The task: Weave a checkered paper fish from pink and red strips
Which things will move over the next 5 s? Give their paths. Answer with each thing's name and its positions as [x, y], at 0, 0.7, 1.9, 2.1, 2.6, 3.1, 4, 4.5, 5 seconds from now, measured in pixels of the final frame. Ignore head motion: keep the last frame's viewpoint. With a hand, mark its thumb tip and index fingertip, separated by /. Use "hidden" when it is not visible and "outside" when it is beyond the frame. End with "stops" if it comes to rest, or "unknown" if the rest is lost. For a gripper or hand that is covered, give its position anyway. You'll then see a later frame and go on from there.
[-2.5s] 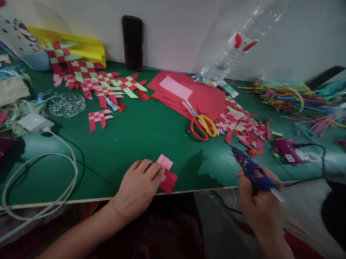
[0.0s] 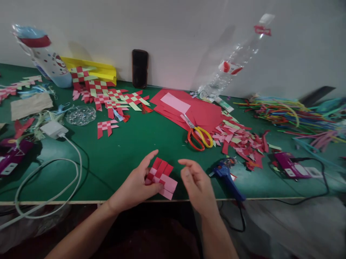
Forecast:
pink and red woven paper piece: [161, 178] [158, 177] [158, 177] [158, 177] [160, 174] [159, 184] [147, 175] [151, 157] [158, 161]
left hand: [161, 184]/[154, 151] [161, 182]/[152, 152] [164, 181]/[153, 154] [164, 181]/[153, 154] [162, 180]/[152, 152] [155, 192]/[152, 153] [144, 179]/[141, 144] [149, 169]/[139, 133] [152, 162]/[148, 131]
right hand: [183, 169]/[180, 167] [252, 214]/[251, 231] [246, 180]/[242, 183] [245, 171]/[243, 173] unknown

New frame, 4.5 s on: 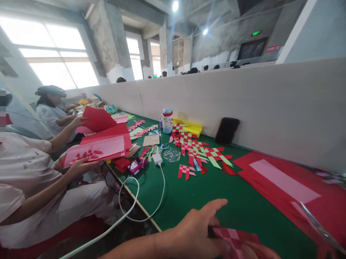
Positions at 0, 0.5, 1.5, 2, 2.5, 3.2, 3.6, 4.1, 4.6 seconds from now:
pink and red woven paper piece: [236, 242] [246, 257] outside outside [227, 249] [227, 250] [224, 252] [226, 246] [234, 248]
left hand: [232, 258]/[222, 200] [235, 250]/[232, 204] [229, 242]/[221, 206] [234, 250]/[227, 212] [209, 224]/[218, 219] outside [205, 251]/[221, 239] [204, 243]/[216, 241] [225, 255]/[233, 258]

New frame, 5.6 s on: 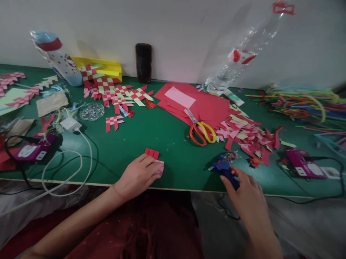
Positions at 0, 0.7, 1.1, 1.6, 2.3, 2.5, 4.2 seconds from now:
blue hot glue gun: [225, 170] [250, 179] [188, 190] [186, 188] [187, 190] [185, 189] [277, 184]
left hand: [158, 173]/[162, 167] [159, 168]/[161, 170] [159, 169]/[162, 170] [159, 168]/[162, 169] [159, 168]/[162, 169] [159, 168]/[162, 169] [153, 182]/[156, 169]
right hand: [224, 175]/[232, 167] [231, 187]/[233, 193] [183, 198]/[180, 195] [181, 196]/[179, 196] [181, 197]/[182, 202] [181, 198]/[181, 204] [243, 183]/[262, 177]

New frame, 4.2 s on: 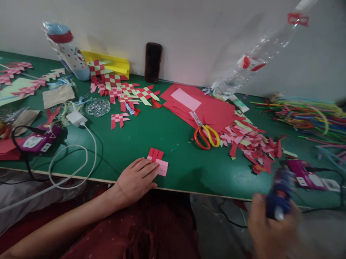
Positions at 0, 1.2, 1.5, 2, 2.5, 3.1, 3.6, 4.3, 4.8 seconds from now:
blue hot glue gun: [280, 193] [201, 172] [203, 172] [207, 171] [202, 172] [187, 182] [189, 178] [190, 176] [204, 173]
left hand: [156, 182]/[160, 169] [163, 170]/[160, 174] [161, 182]/[163, 176] [156, 188]/[160, 179] [159, 164]/[162, 164] [155, 162]/[159, 168] [153, 162]/[158, 166] [154, 162]/[158, 164] [157, 168]/[163, 160]
right hand: [246, 189]/[265, 185] [202, 182]/[204, 170] [204, 183]/[206, 171] [202, 180]/[207, 170] [200, 179]/[203, 170] [189, 188]/[183, 184] [189, 184]/[189, 190] [188, 180]/[183, 179] [201, 179]/[201, 189]

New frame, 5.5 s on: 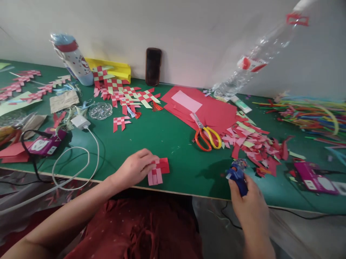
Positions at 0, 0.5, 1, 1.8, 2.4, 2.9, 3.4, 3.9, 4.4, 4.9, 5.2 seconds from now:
pink and red woven paper piece: [157, 170] [159, 171] [161, 150] [164, 129] [166, 130] [166, 131] [163, 132] [158, 123] [155, 121] [146, 112] [145, 112]
blue hot glue gun: [237, 176] [234, 173] [234, 166] stops
red and yellow handled scissors: [205, 135] [205, 135] [205, 135] [205, 135] [205, 135] [205, 135] [205, 135] [205, 131] [212, 122] [171, 132] [171, 133]
left hand: [155, 165]/[160, 160] [157, 166]/[158, 162] [162, 145]/[160, 139] [166, 129]/[163, 130] [163, 124]/[160, 131] [161, 123]/[158, 129] [163, 126]/[158, 129] [157, 120]/[154, 122] [153, 117]/[152, 120] [144, 109]/[144, 112] [144, 108]/[144, 113]
right hand: [232, 179]/[242, 173] [236, 182]/[248, 169] [170, 145]/[170, 142] [171, 121]/[170, 127] [169, 122]/[167, 126] [164, 125]/[161, 126] [172, 122]/[169, 126] [205, 134]/[209, 127] [209, 124]/[218, 119] [167, 137]/[170, 121] [166, 138]/[168, 123]

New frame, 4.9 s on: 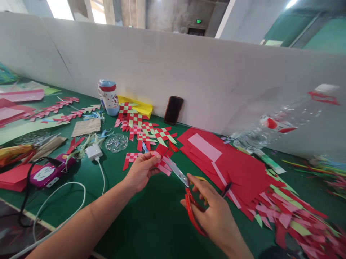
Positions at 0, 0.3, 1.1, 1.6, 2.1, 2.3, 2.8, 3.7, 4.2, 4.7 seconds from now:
pink and red woven paper piece: [163, 159] [162, 159] [165, 163] [165, 165] [165, 164] [165, 164] [165, 164] [166, 167] stops
left hand: [162, 156]/[160, 158] [162, 155]/[160, 159] [165, 158]/[163, 161] [166, 159]/[165, 162] [165, 159]/[163, 162] [165, 158]/[163, 161] [164, 158]/[163, 163] stops
right hand: [184, 198]/[188, 174] [181, 197]/[185, 174] [183, 200]/[184, 178] stops

